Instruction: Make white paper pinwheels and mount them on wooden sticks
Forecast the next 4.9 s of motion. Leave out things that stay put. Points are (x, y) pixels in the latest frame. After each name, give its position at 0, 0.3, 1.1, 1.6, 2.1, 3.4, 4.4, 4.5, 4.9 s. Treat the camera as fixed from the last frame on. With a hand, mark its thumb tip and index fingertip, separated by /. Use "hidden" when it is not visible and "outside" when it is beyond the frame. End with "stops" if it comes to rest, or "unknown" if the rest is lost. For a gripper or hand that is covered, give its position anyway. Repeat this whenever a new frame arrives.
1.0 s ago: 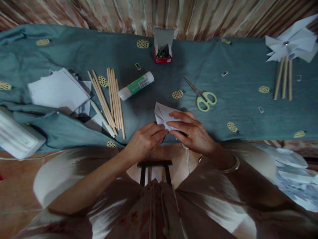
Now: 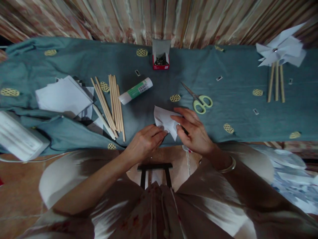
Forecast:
left hand: (164, 138)/(167, 134) (157, 131)/(161, 128) (164, 132)/(164, 131) (161, 136)/(161, 137) (161, 138)/(161, 137) (163, 137)/(169, 135) stops
right hand: (179, 127)/(168, 119) (182, 123)/(173, 117) (180, 126)/(170, 121) (177, 133)/(170, 131) (173, 132)/(171, 135) (172, 128)/(169, 130) (171, 129)/(165, 129) (172, 129)/(165, 128) (171, 130)/(162, 127)

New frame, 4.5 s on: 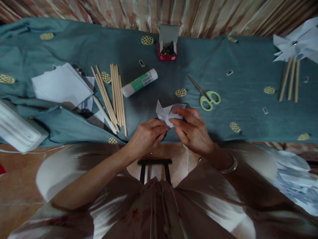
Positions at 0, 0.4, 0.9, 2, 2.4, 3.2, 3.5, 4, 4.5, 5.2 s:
white paper pinwheel head: (168, 115) (167, 115) (167, 114) (171, 118) stops
left hand: (166, 132)/(171, 130) (166, 131)/(170, 129) (167, 132)/(170, 129) (165, 128)/(169, 123) (169, 134)/(170, 131) (167, 136)/(168, 135) (167, 137)/(168, 136) (168, 139)/(175, 135) (170, 140)/(176, 136) (171, 138)/(177, 135)
right hand: (175, 125)/(168, 123) (175, 126)/(165, 122) (176, 127)/(165, 121) (182, 120)/(181, 111) (183, 121)/(183, 112) (184, 131)/(180, 129) (181, 134)/(178, 131) (177, 128)/(175, 129) (177, 128)/(175, 127) (178, 129)/(174, 126)

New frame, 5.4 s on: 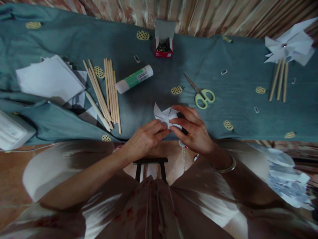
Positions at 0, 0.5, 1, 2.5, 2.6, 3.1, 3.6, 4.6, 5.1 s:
white paper pinwheel head: (166, 117) (166, 116) (165, 116) (166, 117) (168, 119) (169, 118) (168, 120) (168, 113) (167, 104)
left hand: (166, 136)/(171, 133) (167, 136)/(171, 134) (167, 136)/(170, 135) (167, 135)/(168, 133) (167, 135)/(167, 133) (169, 133)/(170, 128) (160, 115)/(159, 105) (158, 105)/(165, 114) (171, 108)/(167, 107)
right hand: (173, 127)/(169, 125) (173, 127)/(166, 124) (173, 128)/(164, 123) (179, 125)/(168, 120) (183, 123)/(174, 113) (178, 119)/(179, 104) (183, 120)/(179, 106) (179, 119)/(178, 119) (177, 116)/(173, 117)

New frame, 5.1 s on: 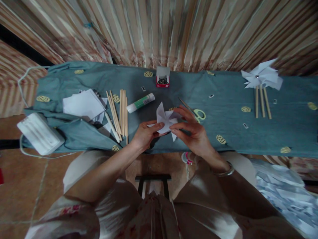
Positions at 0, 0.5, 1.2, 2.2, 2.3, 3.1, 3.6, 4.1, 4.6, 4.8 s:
white paper pinwheel head: (165, 121) (170, 121) (169, 122) (172, 117) (171, 119) (169, 121) (168, 124) (171, 124) (165, 116) (166, 118)
left hand: (167, 124)/(165, 124) (172, 125)/(168, 123) (173, 126)/(168, 124) (173, 123)/(170, 120) (172, 121)/(169, 120) (171, 123)/(167, 122) (172, 124)/(168, 124) (175, 124)/(170, 125) (166, 116)/(164, 117) (168, 118)/(165, 119)
right hand: (173, 130)/(170, 131) (173, 126)/(172, 127) (173, 126)/(172, 126) (176, 120)/(179, 114) (176, 121)/(179, 114) (172, 123)/(175, 117) (169, 127)/(174, 122) (172, 124)/(175, 121) (181, 126)/(178, 124) (175, 130)/(172, 129)

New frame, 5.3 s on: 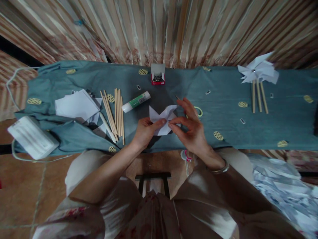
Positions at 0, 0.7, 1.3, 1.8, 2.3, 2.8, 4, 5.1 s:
right hand: (170, 125)/(169, 126) (171, 123)/(172, 126) (171, 123)/(172, 125) (171, 122)/(171, 125) (173, 121)/(174, 120) (174, 116)/(173, 113) (165, 122)/(166, 122) (164, 123)/(166, 122)

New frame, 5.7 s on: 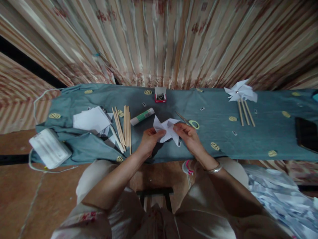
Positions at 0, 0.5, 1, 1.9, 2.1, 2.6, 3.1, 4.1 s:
white paper pinwheel head: (166, 129) (142, 110) (135, 107) (141, 113) (141, 113) (143, 114) (150, 118) (150, 116)
left hand: (168, 131)/(166, 132) (143, 112)/(142, 112) (137, 109)/(136, 109) (141, 116)/(141, 115) (141, 116)/(141, 114) (144, 116)/(143, 115) (149, 120)/(149, 119) (150, 119)/(149, 119)
right hand: (173, 127)/(172, 131) (172, 114)/(170, 115) (160, 97)/(158, 97) (159, 98)/(157, 99) (159, 95)/(156, 98) (168, 119)/(165, 121) (167, 124)/(164, 126) (168, 122)/(168, 124)

